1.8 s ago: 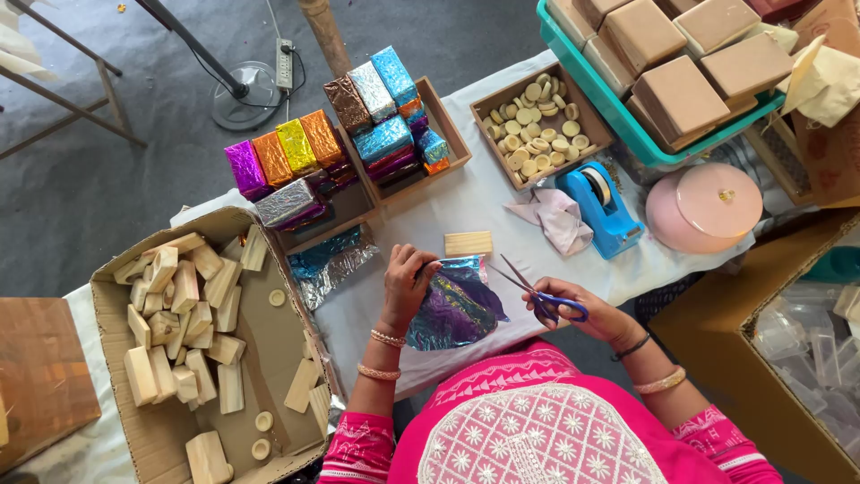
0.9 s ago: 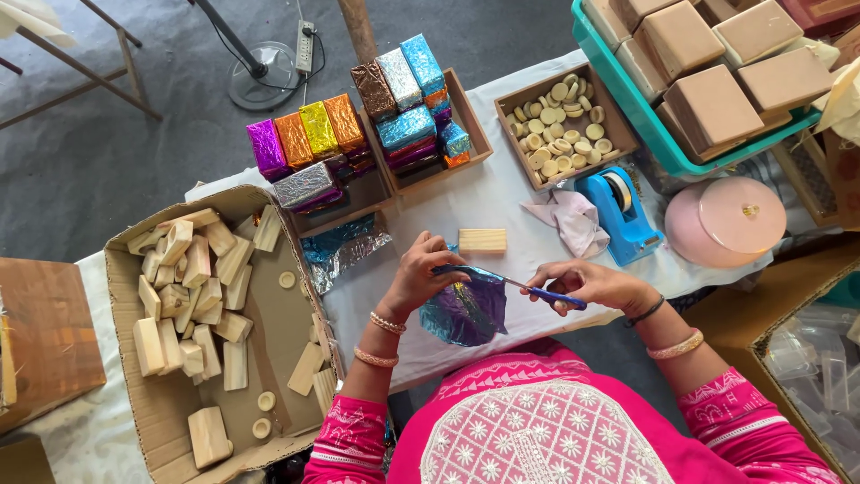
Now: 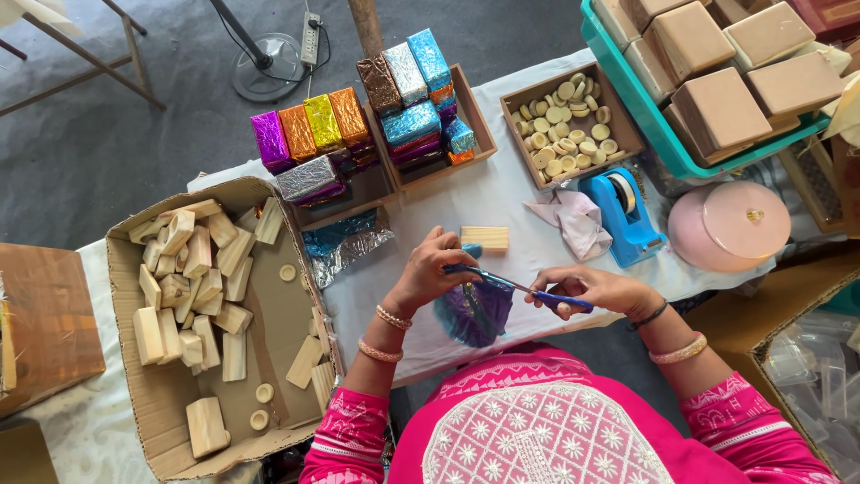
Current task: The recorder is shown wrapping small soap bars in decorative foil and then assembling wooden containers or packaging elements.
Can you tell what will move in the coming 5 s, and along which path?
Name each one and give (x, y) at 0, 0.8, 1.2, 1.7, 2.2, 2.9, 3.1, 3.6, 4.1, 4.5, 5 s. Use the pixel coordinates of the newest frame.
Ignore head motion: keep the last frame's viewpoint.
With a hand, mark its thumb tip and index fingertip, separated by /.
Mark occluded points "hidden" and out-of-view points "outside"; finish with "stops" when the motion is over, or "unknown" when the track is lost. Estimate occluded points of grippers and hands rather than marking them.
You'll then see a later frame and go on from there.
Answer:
blue and silver foil sheet: (473, 304) (490, 297) (495, 293) (498, 290) (489, 301) (487, 307) (487, 315) (470, 296) (477, 299) (462, 291) (480, 286)
left hand: (479, 281)/(475, 265) (486, 286)/(486, 269) (484, 288)/(488, 260) (487, 289)/(493, 260) (483, 288)/(489, 254) (479, 288)/(486, 257) (481, 288)/(487, 259) (481, 289)/(488, 259) (488, 291)/(497, 261) (490, 296)/(490, 245) (477, 290)/(473, 277)

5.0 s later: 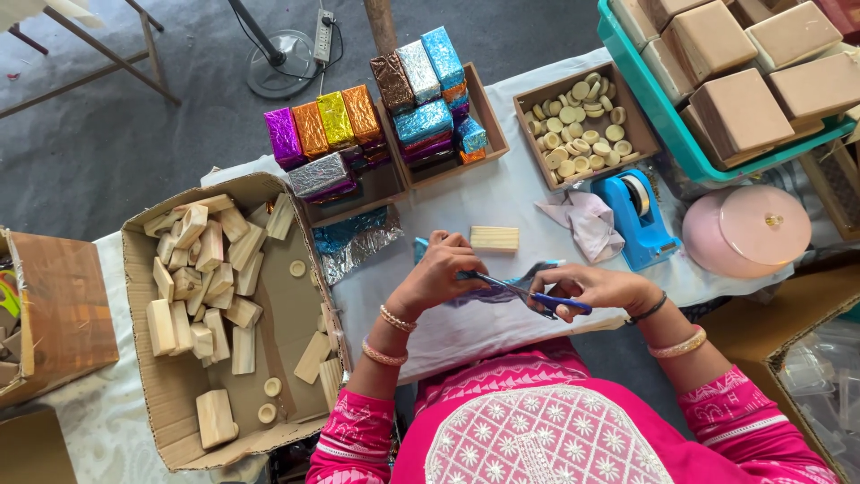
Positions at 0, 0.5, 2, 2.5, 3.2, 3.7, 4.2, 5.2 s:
blue-handled scissors: (531, 296) (524, 293) (523, 294) (523, 293) (525, 297) (527, 294) (525, 295) (553, 256)
blue and silver foil sheet: (489, 286) (512, 286) (496, 311) (495, 314) (505, 325) (508, 320) (513, 315) (518, 309)
left hand: (486, 290)/(482, 277) (494, 292)/(492, 273) (475, 296)/(471, 278) (478, 296)/(479, 274) (479, 293)/(476, 236) (490, 296)/(490, 234) (500, 297)/(492, 215) (492, 284)/(483, 218)
right hand: (555, 321)/(531, 306) (547, 315)/(528, 302) (548, 320)/(525, 308) (546, 319)/(522, 302) (553, 324)/(526, 311) (556, 316)/(527, 308) (555, 325)/(524, 308) (563, 284)/(543, 260)

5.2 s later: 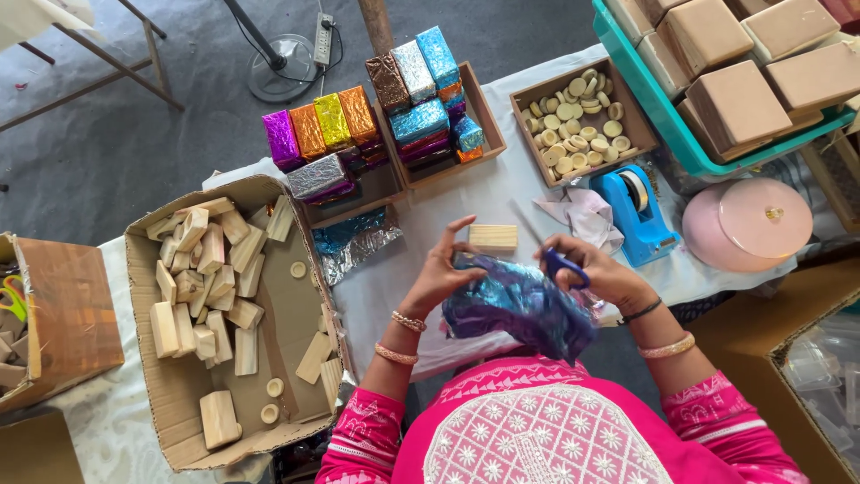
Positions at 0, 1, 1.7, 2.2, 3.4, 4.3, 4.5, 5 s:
blue-handled scissors: (548, 251) (588, 273) stops
blue and silver foil sheet: (513, 305) (448, 271) (432, 304) (419, 331) (342, 291) stops
blue foil piece: hidden hidden (429, 245) (352, 252) (358, 241) stops
left hand: (488, 280)/(477, 215) (422, 249)/(418, 243) (358, 291)/(357, 309) (413, 251)/(406, 247) (381, 249)/(390, 219) (390, 242)/(389, 225) stops
right hand: (557, 279)/(538, 256) (509, 258)/(514, 226) (462, 212)/(455, 199) (412, 223)/(402, 214) (395, 204)/(388, 200) stops

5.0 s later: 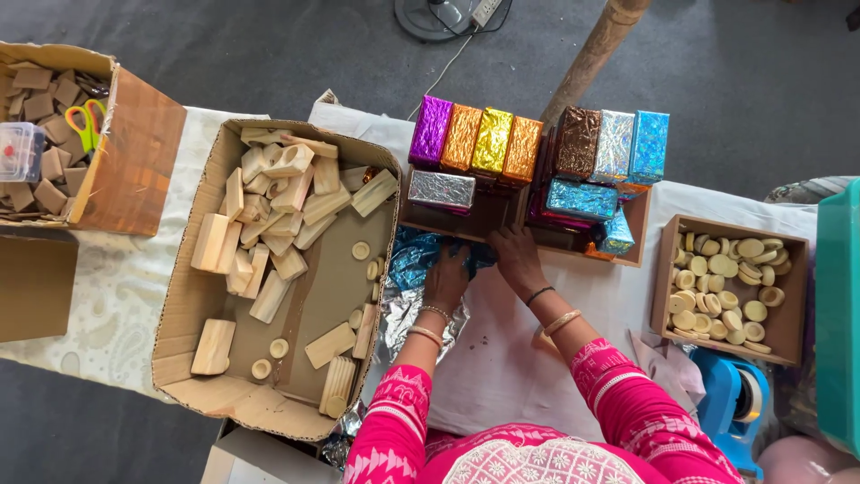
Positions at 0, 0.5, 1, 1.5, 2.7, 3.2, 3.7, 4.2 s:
blue and silver foil sheet: (407, 320) (407, 320) (481, 361) (532, 381) (561, 394) (543, 287) stops
blue foil piece: (433, 258) (437, 267) (451, 268) stops
stack of foil-wrapped bars with silver top: (441, 190) (441, 190) (441, 190) (444, 192) (441, 192) (451, 193) (453, 202) (453, 201)
left hand: (461, 266)/(465, 252) (439, 251)/(433, 241) (460, 247)/(461, 243) (428, 206)/(421, 194) (420, 208)/(416, 204) (436, 207)/(417, 192) (439, 214)/(417, 202) (434, 217)/(418, 204)
right hand: (495, 246)/(489, 241) (484, 253)/(490, 241) (489, 300)/(487, 286) (539, 347)/(539, 334) (545, 336)/(540, 325) (477, 239)/(485, 224) (457, 228)/(469, 206) (461, 231)/(477, 209)

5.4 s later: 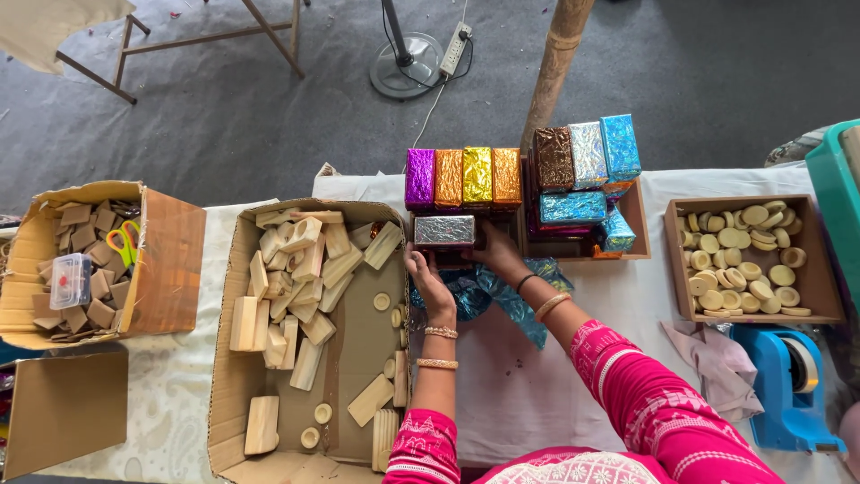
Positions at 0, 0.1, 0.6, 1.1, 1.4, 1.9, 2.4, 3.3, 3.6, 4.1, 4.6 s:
blue and silver foil sheet: (527, 300) (527, 300) (527, 300) (527, 300) (527, 300) (527, 300) (529, 316) (656, 391) (704, 434) (771, 481) (699, 472)
left hand: (411, 255)/(411, 241) (410, 255)/(410, 241) (426, 276)/(425, 260) (428, 269)/(430, 253) (426, 256)/(424, 239) (429, 256)/(425, 241) (449, 266)/(449, 256) (556, 328)/(546, 311) (542, 337)/(540, 330) (568, 375)/(571, 371) (536, 395)/(541, 383)
right hand: (462, 254)/(474, 221) (463, 259)/(472, 221) (463, 253)/(475, 217) (472, 254)/(482, 243) (463, 243)/(473, 230) (475, 252)/(482, 236) (497, 272)/(500, 268) (563, 331)/(563, 314) (600, 327)/(596, 300) (602, 334)/(607, 321) (600, 380)/(594, 371)

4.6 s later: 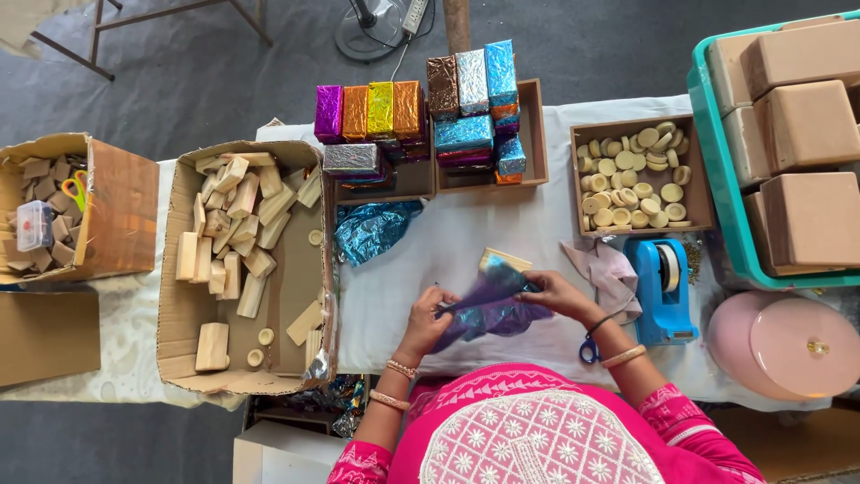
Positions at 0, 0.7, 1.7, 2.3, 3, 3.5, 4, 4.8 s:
blue and silver foil sheet: (490, 304) (458, 280) (431, 280) (436, 251) (433, 216) (433, 225) (430, 234) (433, 236)
left hand: (450, 310)/(455, 299) (444, 290)/(444, 286) (450, 271)/(446, 270) (435, 264)/(438, 255) (438, 258)/(424, 246) (439, 267)/(420, 253) (425, 265)/(422, 262) (421, 258)/(420, 259)
right hand: (516, 300)/(514, 294) (498, 256)/(498, 251) (475, 255)/(468, 249) (488, 242)/(483, 236) (477, 217)/(476, 209) (456, 267)/(441, 242) (456, 274)/(433, 237) (457, 280)/(433, 239)

